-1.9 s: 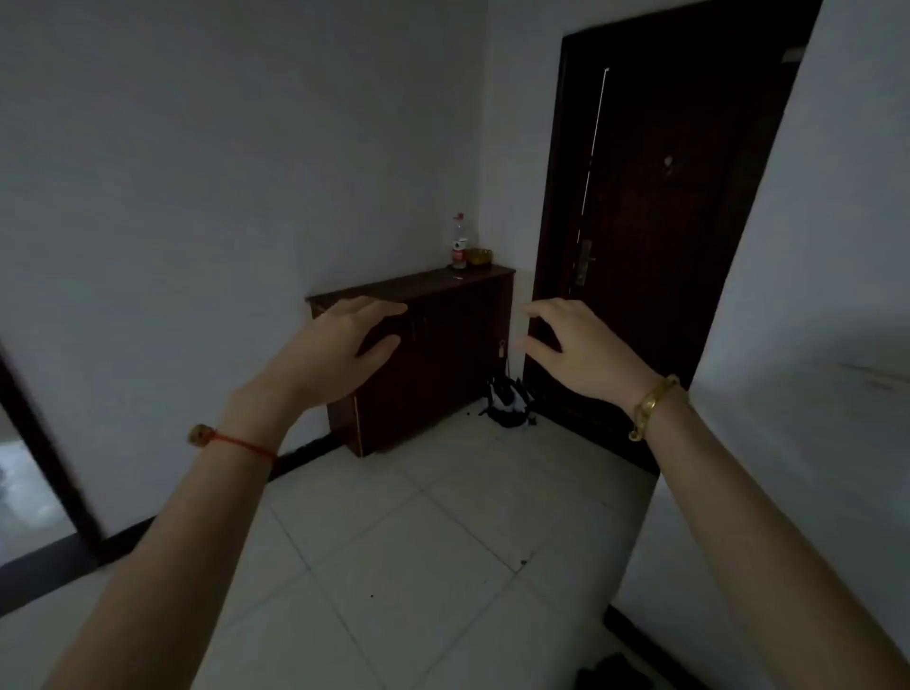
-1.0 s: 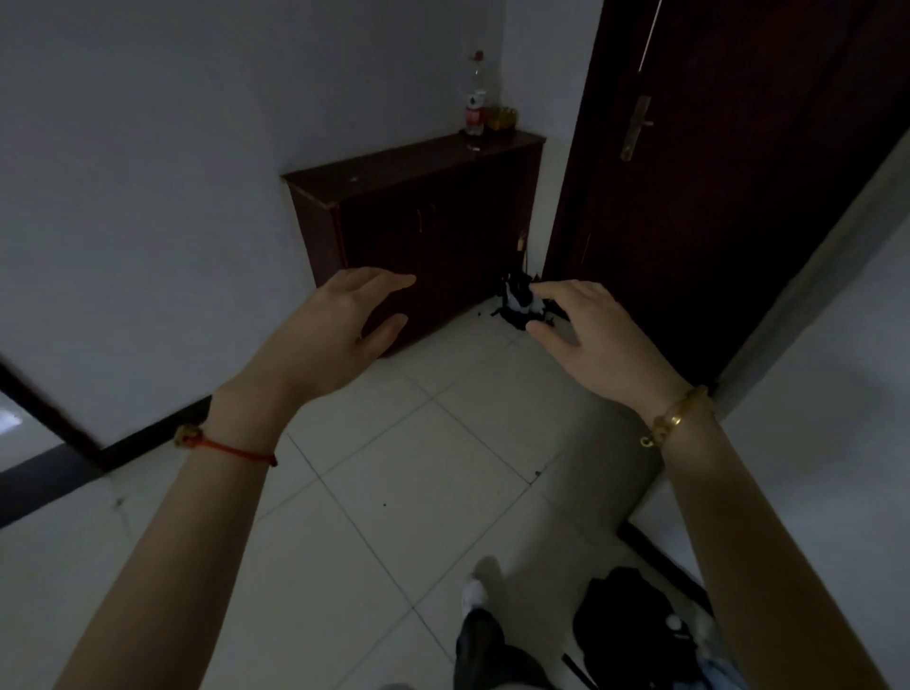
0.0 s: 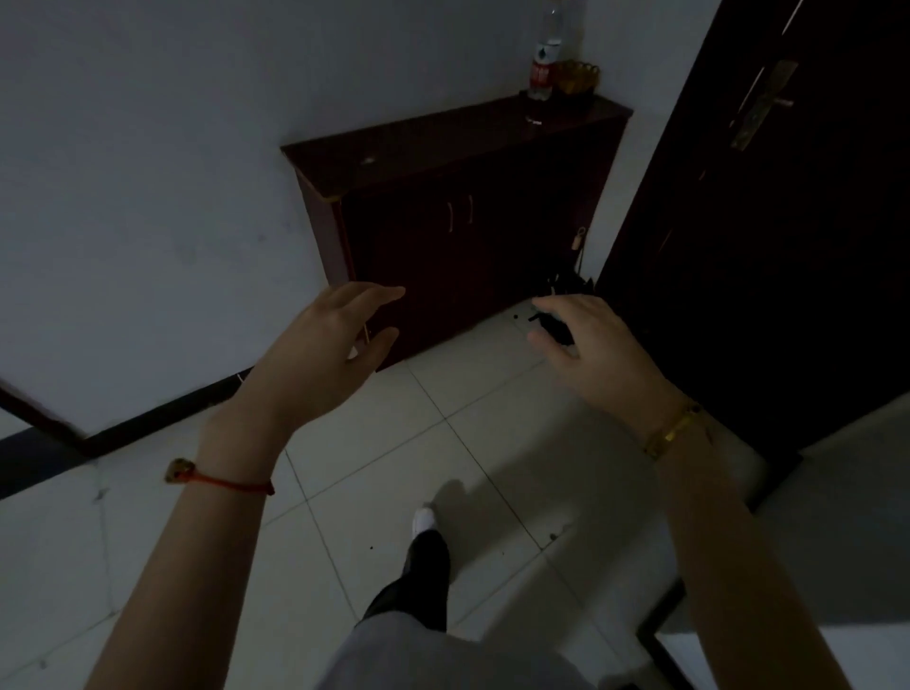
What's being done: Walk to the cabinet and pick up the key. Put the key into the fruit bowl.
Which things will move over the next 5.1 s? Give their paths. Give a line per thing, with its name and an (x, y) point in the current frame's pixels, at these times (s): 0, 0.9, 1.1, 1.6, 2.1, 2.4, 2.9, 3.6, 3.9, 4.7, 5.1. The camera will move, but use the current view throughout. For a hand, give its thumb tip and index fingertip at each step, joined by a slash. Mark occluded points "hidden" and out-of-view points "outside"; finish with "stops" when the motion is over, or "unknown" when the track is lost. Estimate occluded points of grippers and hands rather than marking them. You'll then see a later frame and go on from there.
brass key with red-trimmed head: (367, 161) (367, 161) (367, 161) (367, 161) (367, 161) (367, 161) (367, 161) (368, 161) (368, 166) (368, 128) (381, 118)
left hand: (393, 332)/(402, 289) (419, 163)/(424, 143) (425, 150)/(429, 134) (439, 109)/(436, 95) (413, 110)/(403, 92) (392, 117)/(384, 106) (360, 114)/(353, 104) (360, 150)/(357, 149) (360, 157)/(358, 156) (373, 143)/(365, 145) (377, 124)/(378, 126)
right hand: (532, 332)/(537, 301) (492, 173)/(499, 163) (494, 163)/(499, 154) (494, 104)/(493, 98) (460, 97)/(452, 93) (436, 106)/(428, 103) (393, 97)/(386, 96) (375, 145)/(373, 144) (375, 153)/(372, 150) (369, 116)/(371, 117) (382, 96)/(385, 96)

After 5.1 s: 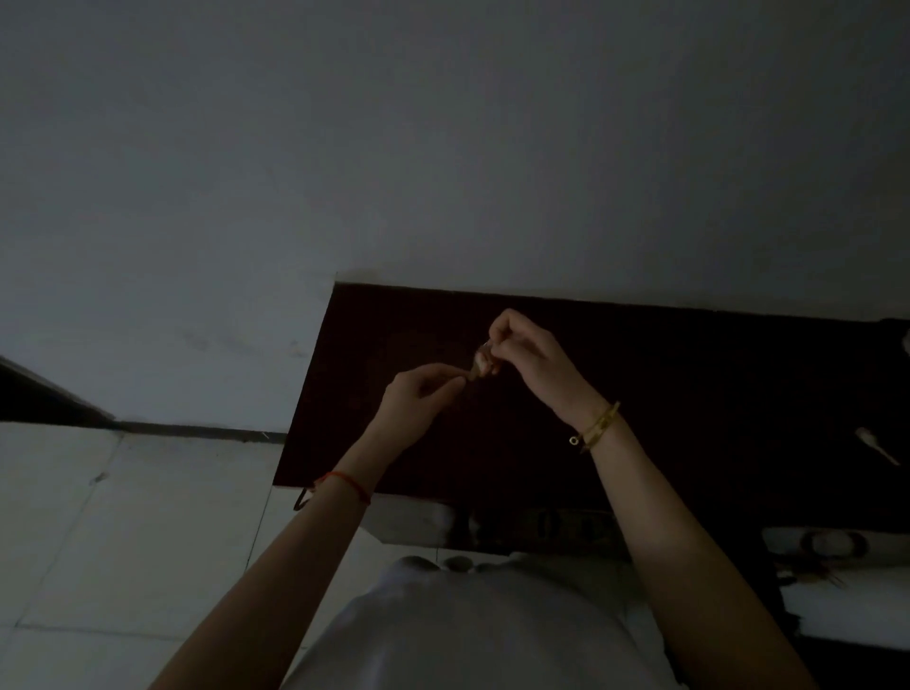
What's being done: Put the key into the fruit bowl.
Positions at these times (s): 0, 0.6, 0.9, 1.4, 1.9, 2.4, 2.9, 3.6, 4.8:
brass key with red-trimmed head: (482, 364) (549, 370) (615, 394) (869, 528) outside outside outside outside hidden
left hand: (459, 382)/(467, 376) (526, 397)/(534, 396) (589, 421)/(595, 420) (846, 562)/(848, 553) outside outside outside outside outside
right hand: (492, 347)/(496, 353) (572, 357)/(576, 355) (645, 387)/(651, 383) outside outside outside outside outside outside

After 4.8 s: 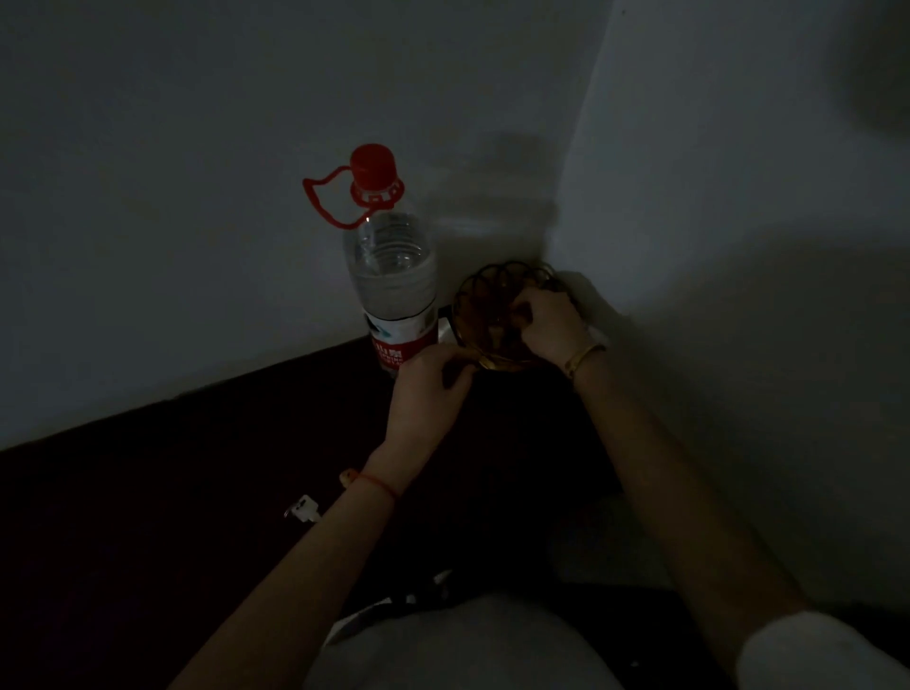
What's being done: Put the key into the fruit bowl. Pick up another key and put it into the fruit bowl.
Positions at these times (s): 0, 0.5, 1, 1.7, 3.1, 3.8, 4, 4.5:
small silver key: (304, 509) (304, 509) (304, 509) (304, 514) (279, 482) (404, 460) (469, 416) (535, 308)
left hand: (469, 367)/(480, 356) (413, 437)/(419, 416) (275, 506)/(280, 477) (141, 598)/(157, 562) (229, 542)/(243, 529) (367, 514)/(377, 501) (446, 460)/(451, 445) (525, 344)/(522, 330)
right hand: (525, 318)/(515, 309) (510, 399)/(504, 376) (393, 453)/(388, 423) (285, 520)/(280, 498) (249, 483)/(263, 479) (398, 464)/(402, 459) (474, 411)/(477, 409) (540, 291)/(544, 294)

